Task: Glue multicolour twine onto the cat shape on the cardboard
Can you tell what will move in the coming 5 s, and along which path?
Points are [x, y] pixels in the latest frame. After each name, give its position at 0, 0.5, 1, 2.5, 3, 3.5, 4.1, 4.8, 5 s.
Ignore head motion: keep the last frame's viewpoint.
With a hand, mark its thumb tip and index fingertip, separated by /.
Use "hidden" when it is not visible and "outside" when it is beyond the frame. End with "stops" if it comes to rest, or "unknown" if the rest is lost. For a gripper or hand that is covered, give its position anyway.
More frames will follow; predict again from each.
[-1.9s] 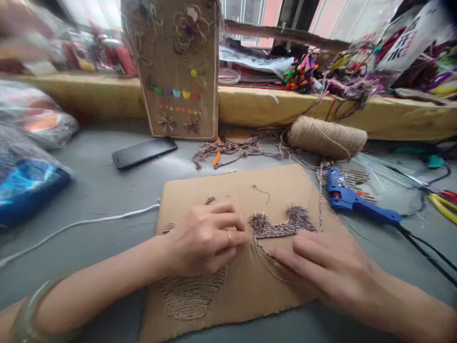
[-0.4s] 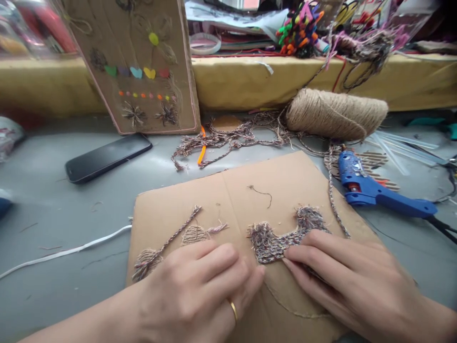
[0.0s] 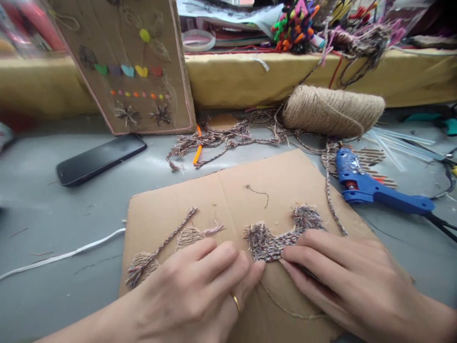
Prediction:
blue hot glue gun: [361, 185] [361, 185] [361, 185] [361, 185] [361, 185] [361, 185] [440, 187] hidden hidden
multicolour twine strand: [329, 195] [329, 195] [329, 195] [329, 195] [329, 195] [329, 195] [331, 235] [325, 232] [345, 241]
left hand: [245, 292]/[264, 266] [246, 296]/[264, 272] [242, 288]/[262, 264] [242, 285]/[256, 262] [204, 253]/[215, 282] [236, 211]/[242, 210] [339, 180]/[352, 181] [337, 172]/[351, 173] [414, 171]/[401, 170]
right hand: [292, 260]/[284, 259] [293, 262]/[283, 259] [316, 275]/[282, 257] [313, 271]/[292, 256] [380, 225]/[358, 212] [423, 195]/[404, 178] [431, 202]/[407, 189] outside unknown

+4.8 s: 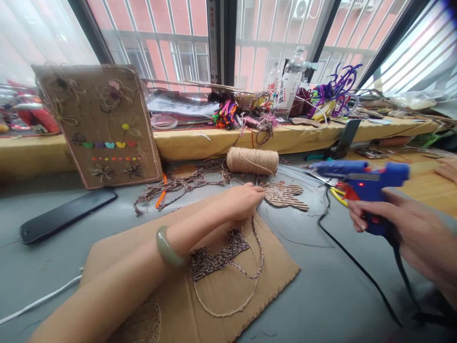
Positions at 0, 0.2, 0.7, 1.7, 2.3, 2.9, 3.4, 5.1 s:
blue hot glue gun: [368, 183] [395, 166] [245, 190] [243, 181] [251, 182] [265, 197] [267, 198] hidden
long translucent glue stick: hidden hidden hidden hidden [351, 230] [363, 264] [375, 269] hidden
multicolour twine strand: [260, 248] [259, 249] [261, 256] [261, 256] [261, 256] [261, 256] [261, 256] [235, 234]
left hand: [257, 200]/[268, 200] [274, 197]/[279, 196] [264, 205]/[261, 207] [249, 202]/[246, 206] [248, 213]/[248, 218] [254, 227]/[252, 212] [257, 229]/[255, 213] [220, 241]/[222, 245]
right hand: [357, 200]/[359, 216] [360, 199]/[344, 184] [291, 170]/[290, 170] unknown

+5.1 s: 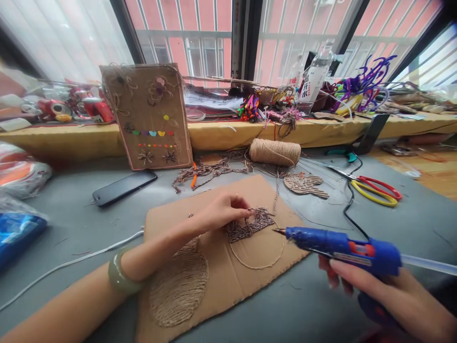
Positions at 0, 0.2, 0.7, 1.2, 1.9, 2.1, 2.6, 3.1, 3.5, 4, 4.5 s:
blue hot glue gun: hidden [318, 248] [305, 247] [308, 245] [323, 239] [327, 238] [329, 236] [380, 203] [331, 194] [322, 194] [322, 194]
long translucent glue stick: hidden [403, 255] [388, 255] [390, 255] [404, 253] [409, 252] [412, 250] outside [397, 274] [360, 259] [360, 259]
multicolour twine strand: [263, 211] [257, 208] [256, 206] [256, 206] [256, 207] [255, 207] [255, 208] [257, 207] [258, 208] [260, 216] [267, 231]
left hand: [253, 213]/[252, 217] [246, 213]/[243, 216] [243, 209]/[243, 214] [243, 209]/[244, 215] [244, 210]/[244, 215] [244, 210]/[244, 215] [244, 211]/[245, 214] [245, 210]/[247, 207] [248, 212]/[245, 206] [257, 219]/[259, 216] [251, 232]/[252, 236]

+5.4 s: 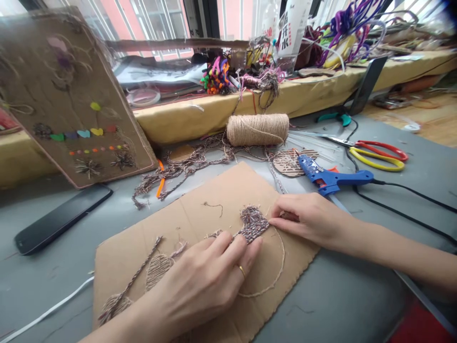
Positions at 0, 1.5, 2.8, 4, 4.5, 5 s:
multicolour twine strand: [267, 229] [271, 219] [273, 210] [274, 183] [269, 185] [269, 185]
cardboard sheet with twine cat shapes: [204, 262] [204, 262] [204, 262] [207, 260] [201, 224] [199, 224]
left hand: [243, 263]/[258, 240] [230, 231]/[239, 224] [198, 178]/[198, 181] [228, 340]/[254, 310] [227, 284]/[249, 250] [249, 237]/[250, 208]
right hand: [272, 217]/[276, 222] [273, 217]/[265, 216] [274, 195]/[270, 199] [254, 242]/[248, 245] [279, 176]/[284, 185] [272, 192]/[253, 188]

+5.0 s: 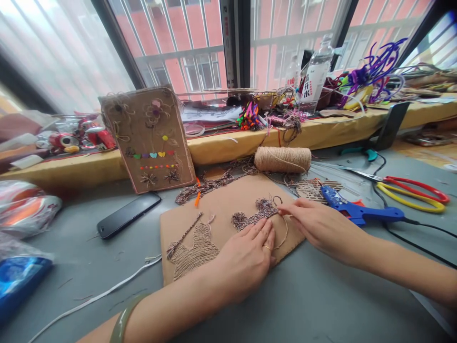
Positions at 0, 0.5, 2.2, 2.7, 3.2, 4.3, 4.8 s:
blue hot glue gun: [348, 208] [348, 208] [365, 206] outside [361, 216] hidden [325, 216]
long translucent glue stick: [414, 293] [414, 293] outside outside outside hidden [399, 208]
multicolour twine strand: [280, 201] [277, 208] [312, 198] [301, 199] [288, 207] [275, 198] [275, 200]
left hand: [274, 255]/[275, 228] [269, 225]/[273, 218] [304, 201]/[314, 202] [293, 188]/[299, 188] [277, 201]/[278, 206] [269, 186]/[271, 186] [269, 187]/[271, 187]
right hand: [296, 217]/[278, 211] [290, 215]/[278, 214] [374, 214]/[367, 210] [439, 199]/[417, 205] [341, 227]/[345, 237] unknown

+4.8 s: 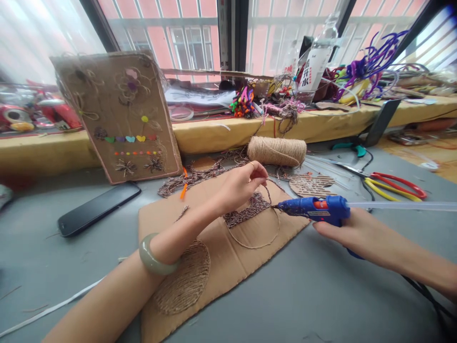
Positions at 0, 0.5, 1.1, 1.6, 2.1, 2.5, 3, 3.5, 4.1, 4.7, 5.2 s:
blue hot glue gun: [320, 211] [317, 212] [304, 220] [282, 227] [275, 228] [277, 229] [288, 225] [311, 213] [338, 199] [371, 207] [294, 236]
long translucent glue stick: [403, 205] [393, 208] [372, 217] [341, 218] [330, 219] [332, 222] [341, 219] [373, 205] [415, 188] [447, 216] [365, 246]
multicolour twine strand: [268, 193] [268, 195] [266, 194] [265, 195] [264, 195] [264, 196] [263, 195] [264, 195] [270, 186] [281, 188] [276, 202]
left hand: [264, 180]/[266, 180] [264, 180]/[265, 180] [259, 180]/[265, 179] [260, 180]/[264, 179] [260, 180]/[263, 179] [260, 180]/[263, 179] [259, 179]/[262, 180] [257, 180]/[261, 180] [258, 179]/[261, 179] [257, 176]/[260, 178] [221, 199]/[225, 201]
right hand: [311, 222]/[306, 225] [306, 226]/[303, 226] [299, 234]/[307, 241] [276, 239]/[278, 240] [270, 240]/[275, 244] [271, 242]/[270, 243] [279, 237]/[285, 240] unknown

